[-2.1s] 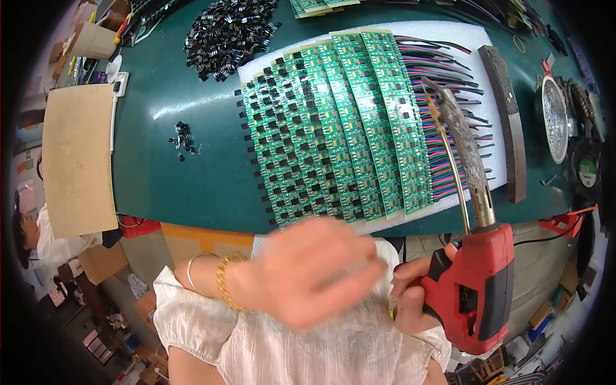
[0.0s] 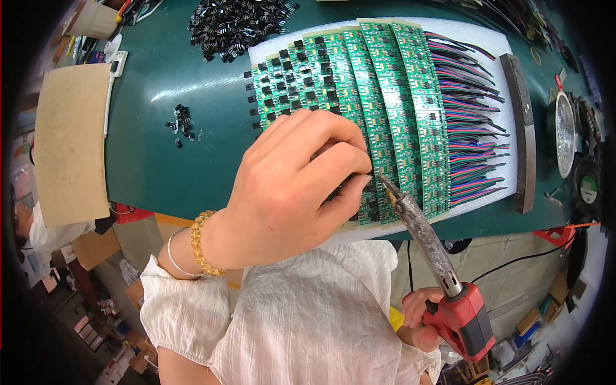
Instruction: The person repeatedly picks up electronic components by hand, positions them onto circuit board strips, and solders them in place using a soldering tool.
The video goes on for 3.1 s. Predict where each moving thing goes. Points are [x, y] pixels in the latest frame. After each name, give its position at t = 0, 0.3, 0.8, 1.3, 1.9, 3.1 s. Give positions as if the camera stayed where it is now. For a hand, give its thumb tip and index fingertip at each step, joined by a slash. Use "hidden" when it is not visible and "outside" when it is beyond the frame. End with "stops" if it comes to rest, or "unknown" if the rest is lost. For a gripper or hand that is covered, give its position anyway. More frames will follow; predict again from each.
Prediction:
red soldering gun: [457, 302] [466, 305] [503, 270] [488, 276] [487, 255] [462, 288]
left hand: [341, 175]/[354, 164] [346, 171]/[357, 160] [252, 155]/[242, 138] [202, 176]/[200, 168] [375, 284]/[401, 273] [344, 158]/[359, 147]
right hand: [433, 352]/[435, 289] [435, 349]/[442, 286] [470, 308]/[446, 288] [450, 318]/[462, 259] [394, 281]/[438, 245] [445, 334]/[432, 284]

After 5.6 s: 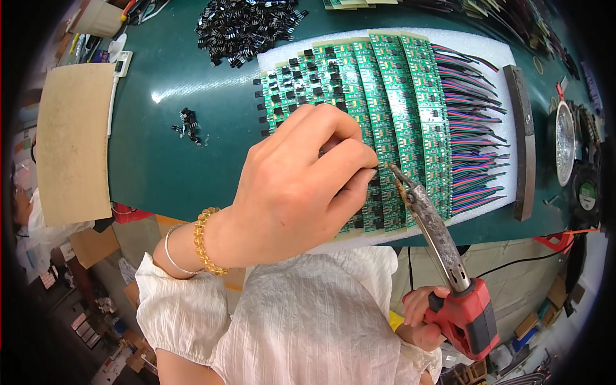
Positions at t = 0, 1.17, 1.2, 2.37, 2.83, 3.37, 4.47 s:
red soldering gun: [464, 296] [482, 287] [481, 287] [463, 302] [464, 300] [464, 297] [479, 300]
left hand: [350, 170]/[364, 159] [331, 174]/[336, 157] [345, 176]/[354, 158] stops
right hand: [434, 341]/[440, 280] [453, 333]/[462, 269] [453, 333]/[462, 270] [439, 349]/[439, 291] unknown

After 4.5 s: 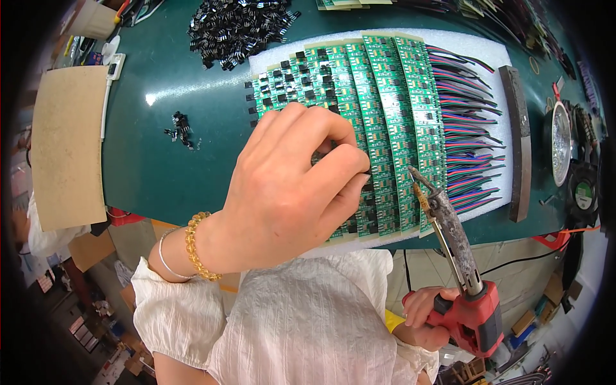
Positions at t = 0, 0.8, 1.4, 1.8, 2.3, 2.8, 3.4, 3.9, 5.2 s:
red soldering gun: [475, 301] [483, 288] [503, 276] [498, 267] [488, 272] [480, 258] [484, 249] [484, 297] [463, 288]
small black electronic component: hidden hidden hidden [186, 124] [159, 118] hidden hidden [366, 156] [368, 156]
left hand: [342, 175]/[353, 163] [347, 172]/[356, 163] [315, 168]/[317, 148] [178, 133]/[176, 126] [157, 130]/[156, 125] [386, 313]/[404, 310] [361, 263]/[375, 250] [343, 158]/[352, 149] [345, 158]/[353, 148]
right hand: [442, 347]/[446, 287] [453, 334]/[454, 275] [474, 321]/[475, 262] [471, 315]/[473, 254] [451, 328]/[452, 256] [400, 293]/[409, 290] [400, 289]/[446, 241] [441, 340]/[457, 273] [428, 345]/[429, 281]

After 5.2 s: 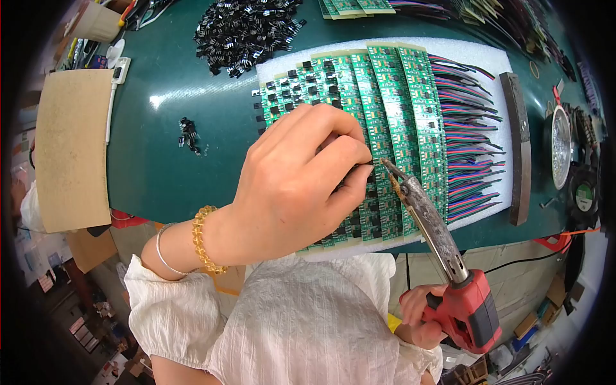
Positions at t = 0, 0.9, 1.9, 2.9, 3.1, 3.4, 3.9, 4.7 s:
red soldering gun: [464, 291] [469, 298] [473, 282] [493, 263] [485, 246] [492, 238] [493, 235] [465, 292]
left hand: [348, 165]/[356, 155] [349, 164]/[356, 154] [353, 166]/[360, 153] [202, 175]/[195, 172] [357, 303]/[370, 295] [381, 304]/[401, 295] [369, 289]/[384, 272] [343, 161]/[354, 144]
right hand: [429, 346]/[431, 284] [436, 345]/[441, 283] [448, 330]/[452, 271] [439, 307]/[439, 278] [411, 299]/[446, 246] [413, 295]/[451, 237] [387, 288]/[442, 237] [438, 339]/[442, 279]

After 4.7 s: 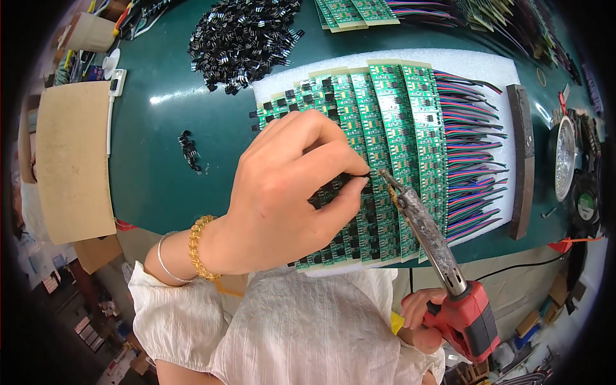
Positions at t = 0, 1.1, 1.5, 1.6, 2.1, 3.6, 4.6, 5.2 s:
red soldering gun: [462, 302] [459, 302] [454, 305] [459, 306] [467, 303] [488, 255] [497, 225] [505, 294]
left hand: [343, 181]/[355, 166] [345, 179]/[354, 166] [346, 177]/[354, 166] [344, 179]/[353, 166] [348, 177]/[354, 164] [372, 302]/[389, 294] [372, 290]/[398, 271] [339, 169]/[352, 155]
right hand: [434, 346]/[440, 288] [429, 342]/[418, 317] [422, 352]/[432, 286] [424, 353]/[437, 286] [435, 348]/[444, 282] [396, 293]/[451, 243] [408, 270]/[450, 230] [443, 331]/[477, 268]

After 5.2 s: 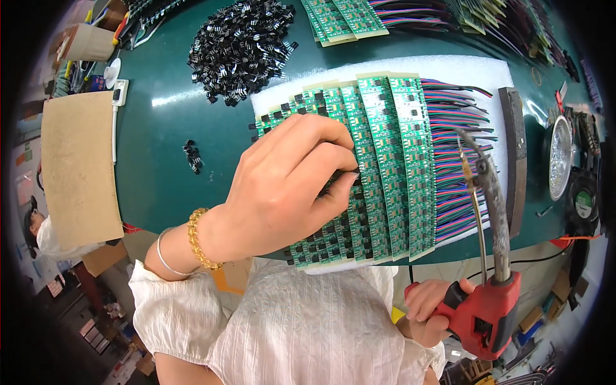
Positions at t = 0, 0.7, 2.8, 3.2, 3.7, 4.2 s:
red soldering gun: [498, 292] [452, 289] [455, 294] [457, 298] [472, 298] [564, 226]
left hand: [332, 174]/[343, 161] [335, 169]/[345, 159] [336, 169]/[342, 159] [336, 168]/[342, 159] [335, 167]/[346, 160] [309, 171]/[309, 161]
right hand: [436, 327]/[470, 265] [424, 335]/[428, 286] [427, 338]/[429, 289] [424, 341]/[431, 288] [429, 340]/[447, 281] [536, 248]/[540, 234]

